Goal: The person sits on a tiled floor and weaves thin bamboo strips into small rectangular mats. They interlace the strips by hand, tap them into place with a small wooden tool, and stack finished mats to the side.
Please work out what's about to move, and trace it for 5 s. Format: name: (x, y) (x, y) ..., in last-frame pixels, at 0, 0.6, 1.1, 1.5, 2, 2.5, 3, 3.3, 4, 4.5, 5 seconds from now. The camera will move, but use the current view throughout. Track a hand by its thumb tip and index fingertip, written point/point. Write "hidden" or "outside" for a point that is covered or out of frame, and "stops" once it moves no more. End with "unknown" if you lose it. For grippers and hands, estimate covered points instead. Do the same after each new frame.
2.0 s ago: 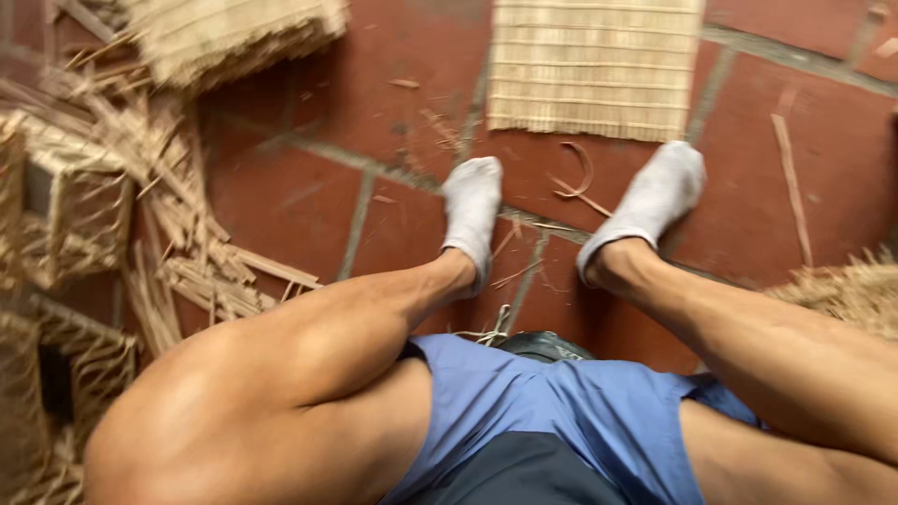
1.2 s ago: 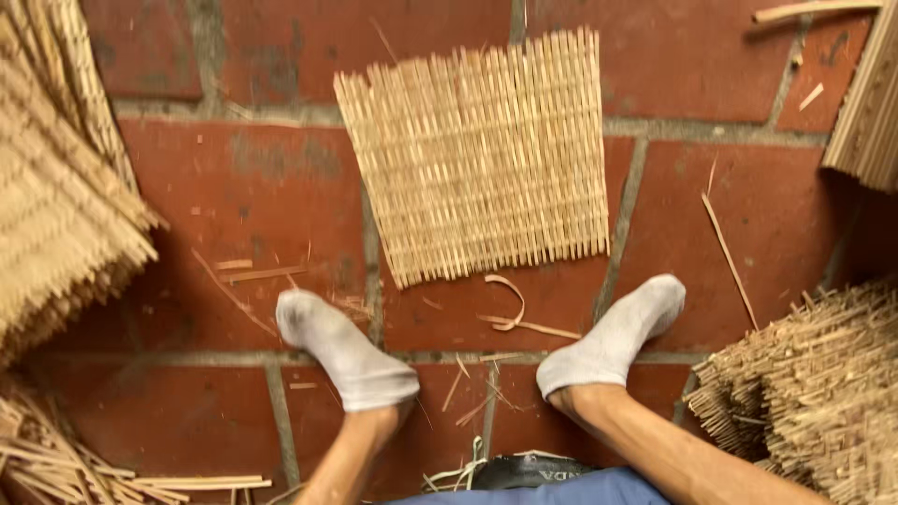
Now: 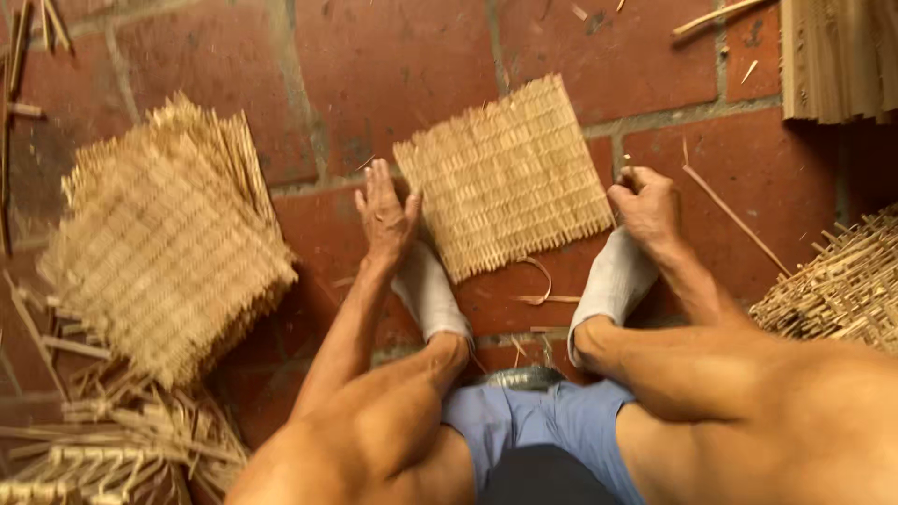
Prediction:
woven bamboo mat: (505, 178) (523, 175) (515, 169) (518, 165) (518, 167) (517, 170) (516, 168) (518, 174) (519, 174) (521, 165) (518, 165)
small flat wooden tapping stick: (627, 171) (644, 201) (651, 173) (630, 205) (568, 244) (565, 239) (610, 176) (552, 106) (553, 69) (514, 81) (479, 91)
left hand: (418, 190)/(377, 160) (443, 203)/(414, 161) (420, 174)/(399, 135) (526, 224)/(505, 167) (556, 227)/(561, 184) (559, 214)/(566, 182) (569, 227)/(568, 177) (581, 231)/(569, 175) (554, 225)/(553, 187) (464, 193)/(460, 178) (468, 195)/(465, 179)
right hand: (619, 188)/(623, 178) (626, 204)/(631, 190) (624, 185)/(627, 175) (621, 204)/(620, 212) (568, 255)/(575, 255) (565, 243)/(578, 253) (583, 178)/(589, 192) (552, 117)/(558, 128) (528, 93)/(527, 104) (466, 133)/(470, 141) (471, 116)/(470, 125)

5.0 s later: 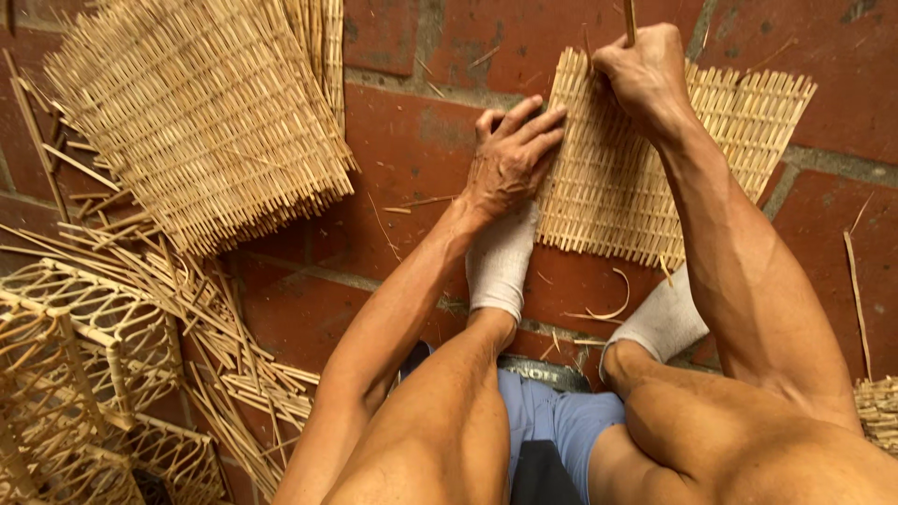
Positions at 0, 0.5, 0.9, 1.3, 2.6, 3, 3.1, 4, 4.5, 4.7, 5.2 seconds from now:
woven bamboo mat: (662, 161) (660, 159) (672, 153) (672, 152) (621, 176) (619, 181) (623, 182) (611, 175) stops
small flat wooden tapping stick: (630, 28) (611, 131) (567, 199) (564, 233) (685, 56) (666, 66) (665, 69) (769, 64) (756, 65) (764, 65) (730, 72)
left hand: (557, 152)/(562, 132) (572, 123)/(579, 107) (577, 139)/(581, 116) (584, 135)/(588, 110) (642, 242)/(655, 169) (641, 241)/(654, 170) (643, 243)/(656, 170) (662, 267)/(701, 194) (661, 266)/(696, 193) (666, 265)/(704, 189) (666, 264)/(703, 191)
right hand: (604, 57)/(598, 67) (591, 148)/(589, 159) (553, 213)/(566, 221) (558, 222)/(573, 229) (703, 13)/(701, 47) (689, 5)/(685, 46) (676, 3)/(681, 36) (780, 12)/(785, 46) (775, 11)/(776, 50) (798, 4)/(797, 47) (754, 13)/(748, 52)

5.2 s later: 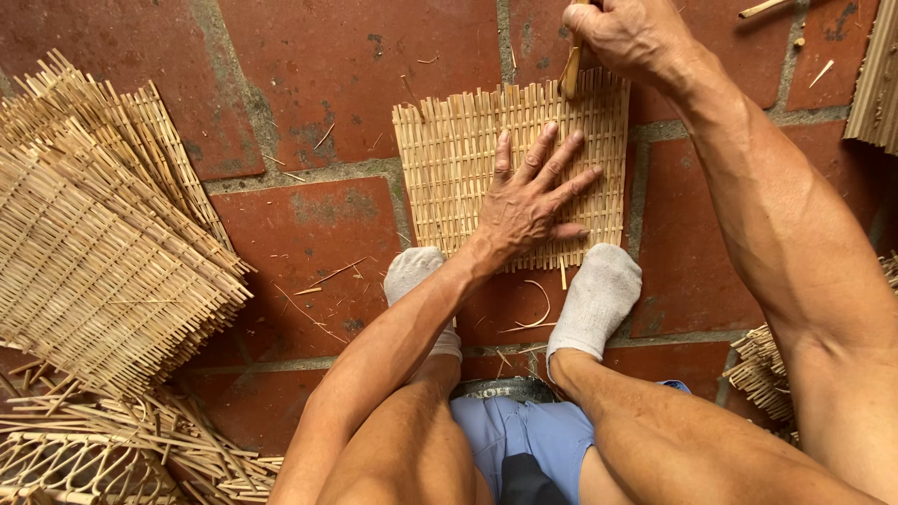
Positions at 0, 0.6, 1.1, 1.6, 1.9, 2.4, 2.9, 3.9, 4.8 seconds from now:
woven bamboo mat: (516, 175) (529, 170) (541, 171) (546, 171) (545, 169) (547, 167) (545, 169) (520, 170) (513, 178)
small flat wooden tapping stick: (572, 59) (534, 15) (477, 44) (476, 53) (454, 54) (446, 59) (441, 66) (582, 5) (521, 51)
left hand: (591, 245)/(600, 165) (559, 230)/(558, 158) (557, 229)/(549, 149) (559, 230)/(552, 153) (560, 226)/(553, 153) (563, 226)/(555, 152) (560, 226)/(554, 153) (555, 224)/(538, 155) (567, 233)/(553, 157)
right hand: (571, 1)/(581, 37) outside/(574, 7) outside/(487, 34) (466, 11)/(485, 44) (443, 26)/(455, 47) (434, 12)/(444, 39) (419, 23)/(438, 53) outside outside/(520, 32)

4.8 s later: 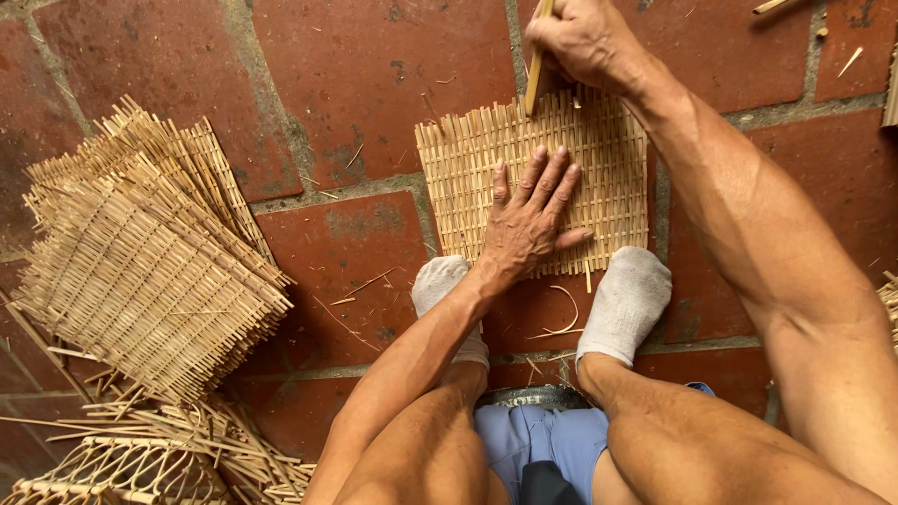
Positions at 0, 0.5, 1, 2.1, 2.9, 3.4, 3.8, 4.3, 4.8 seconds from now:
woven bamboo mat: (537, 187) (534, 174) (523, 165) (518, 141) (513, 138) (518, 145) (518, 141) (527, 152) (525, 152)
small flat wooden tapping stick: (537, 63) (646, 1) (668, 154) (669, 214) (624, 238) (607, 248) (617, 249) (573, 261) (575, 257)
left hand: (594, 238)/(576, 164) (591, 230)/(573, 157) (577, 199)/(581, 137) (601, 186)/(598, 115) (585, 169)/(610, 142) (597, 178)/(619, 137) (598, 190)/(616, 136) (572, 198)/(582, 135) (574, 200)/(585, 137)
right hand: (526, 16)/(536, 46) outside (697, 175)/(695, 153) (680, 237)/(682, 235) (627, 265)/(639, 273) (616, 273)/(628, 282) (623, 276)/(636, 284) (585, 285)/(600, 292) (580, 278)/(595, 283)

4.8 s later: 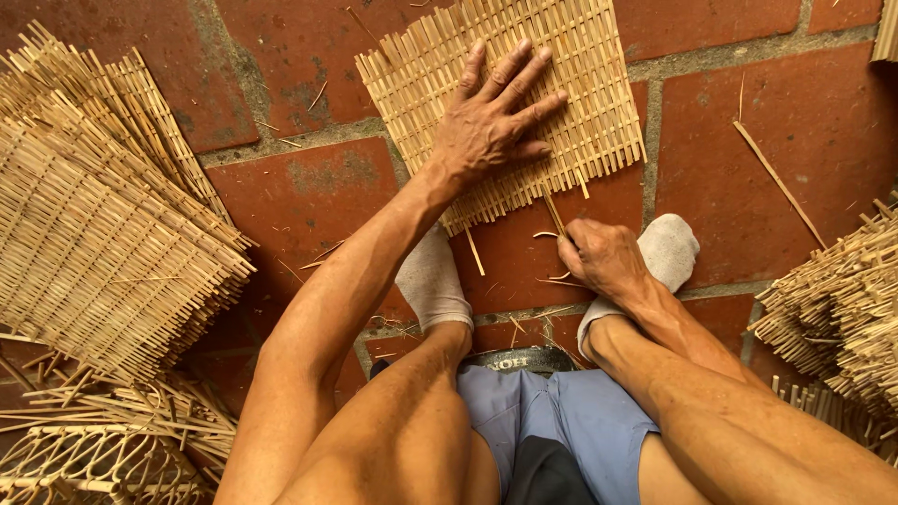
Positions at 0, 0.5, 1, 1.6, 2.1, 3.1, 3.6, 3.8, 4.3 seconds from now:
woven bamboo mat: (505, 104) (510, 103) (515, 104) (522, 102) (523, 101) (502, 95) (492, 98) (490, 93) (486, 94)
small flat wooden tapping stick: (556, 217) (541, 228) (528, 226) (504, 240) (501, 232) (541, 227) (547, 217) (561, 224) (585, 202)
left hand: (556, 155)/(567, 87) (557, 153)/(571, 85) (556, 150)/(575, 84) (530, 168)/(541, 99) (508, 164)/(523, 105) (532, 136)/(545, 79) (569, 140)/(590, 82) (563, 133)/(584, 76) (576, 131)/(597, 82)
right hand: (561, 238)/(576, 243) (554, 255)/(570, 257) (536, 247)/(549, 245) (517, 266)/(528, 259) (512, 259)/(524, 251) (550, 257)/(560, 253) (551, 232)/(566, 236) (572, 254)/(586, 255) (593, 224)/(609, 231)

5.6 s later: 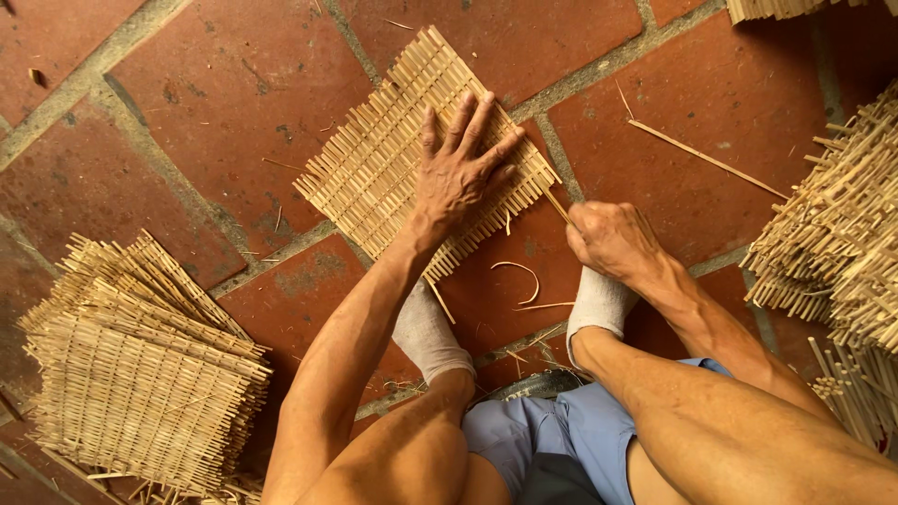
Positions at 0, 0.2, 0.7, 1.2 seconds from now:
woven bamboo mat: (428, 157) (427, 156) (433, 155) (403, 149)
small flat wooden tapping stick: (560, 209) (560, 210) (614, 165) (594, 158)
left hand: (518, 170)/(524, 128) (518, 169)/(522, 128) (474, 182)/(465, 152) (353, 236)/(342, 225)
right hand: (572, 225)/(587, 230) (571, 226)/(585, 229) (623, 193)/(638, 185) (474, 124)/(476, 123)

